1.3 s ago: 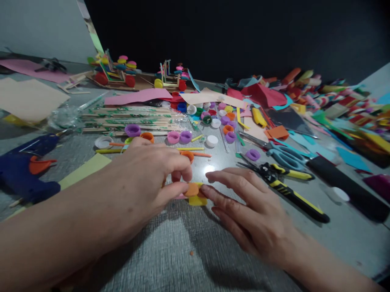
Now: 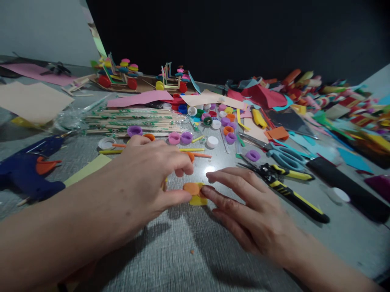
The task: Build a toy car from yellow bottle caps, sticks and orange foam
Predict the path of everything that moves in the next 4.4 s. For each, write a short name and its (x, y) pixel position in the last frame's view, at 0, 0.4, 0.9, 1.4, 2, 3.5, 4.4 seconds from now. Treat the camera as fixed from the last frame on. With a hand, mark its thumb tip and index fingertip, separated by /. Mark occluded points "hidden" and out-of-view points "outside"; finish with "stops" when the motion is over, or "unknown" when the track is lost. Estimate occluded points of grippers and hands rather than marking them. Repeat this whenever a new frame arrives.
left hand: (191, 189)/(189, 179) (195, 189)/(192, 175) (194, 192)/(189, 166) (183, 194)/(183, 157) (143, 217)/(124, 154) unknown
right hand: (217, 206)/(204, 191) (219, 209)/(204, 192) (218, 208)/(206, 187) (212, 209)/(213, 170) (200, 205)/(206, 189) unknown

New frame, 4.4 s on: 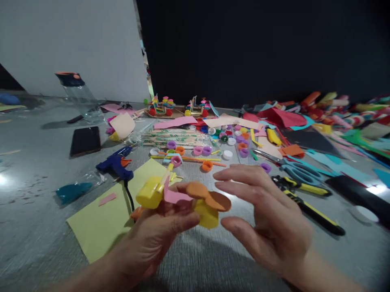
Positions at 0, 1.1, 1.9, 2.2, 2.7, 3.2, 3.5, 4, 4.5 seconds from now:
toy car of yellow caps and orange foam: (182, 198) (180, 196) (190, 182) (156, 209) stops
left hand: (203, 210)/(204, 191) (202, 203)/(198, 185) (177, 174)/(166, 162) (176, 174)/(170, 162) (191, 194)/(193, 184) (163, 175)/(204, 180) (118, 153)/(172, 150) (171, 174)/(180, 161) (176, 175)/(188, 173)
right hand: (220, 211)/(215, 191) (214, 204)/(208, 179) (209, 183)/(207, 164) (229, 172)/(223, 167) (229, 179)/(227, 179) (166, 255)/(163, 199) (141, 250)/(142, 186) (182, 178)/(168, 159) (178, 181)/(172, 182)

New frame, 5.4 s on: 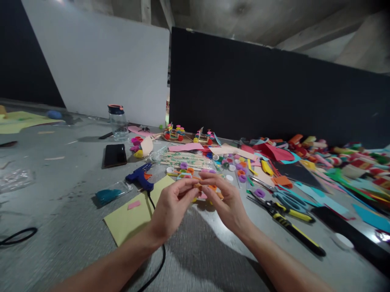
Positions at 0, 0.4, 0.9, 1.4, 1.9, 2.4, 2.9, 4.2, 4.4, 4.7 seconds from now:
left hand: (201, 188)/(203, 184) (200, 191)/(202, 187) (198, 189)/(202, 188) (194, 179)/(207, 184) (192, 185)/(202, 184) (197, 187)/(205, 185) (201, 192)/(204, 184) (194, 177)/(208, 180) (206, 191)/(207, 185) (203, 189)/(204, 185)
right hand: (204, 187)/(198, 184) (202, 189)/(200, 192) (203, 187)/(199, 192) (203, 186)/(200, 189) (200, 196)/(191, 196) (199, 194)/(194, 195) (200, 191)/(196, 192) (199, 192)/(199, 197) (201, 191)/(198, 192) (200, 192)/(194, 191)

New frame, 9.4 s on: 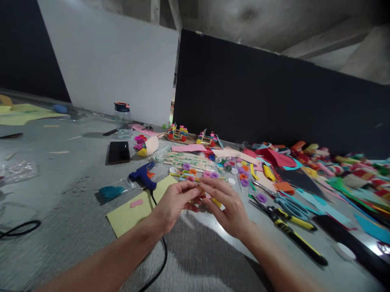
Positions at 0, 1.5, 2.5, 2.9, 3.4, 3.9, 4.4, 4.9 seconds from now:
right hand: (205, 199)/(197, 186) (201, 200)/(198, 187) (206, 192)/(204, 193) (205, 192)/(203, 196) (207, 189)/(205, 194) (206, 189)/(204, 193) (205, 191)/(200, 192) (202, 193)/(200, 193)

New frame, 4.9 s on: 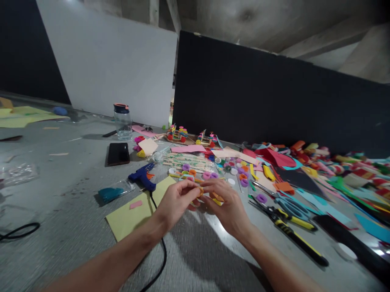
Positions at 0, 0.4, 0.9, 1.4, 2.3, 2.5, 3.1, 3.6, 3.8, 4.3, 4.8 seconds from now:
right hand: (201, 194)/(199, 194) (202, 198)/(190, 184) (193, 206)/(192, 180) (204, 193)/(203, 196) (205, 191)/(203, 196) (205, 190)/(205, 198) (205, 194)/(193, 188) (206, 198)/(194, 182) (205, 199)/(193, 182) (204, 195)/(197, 187) (204, 194)/(199, 186)

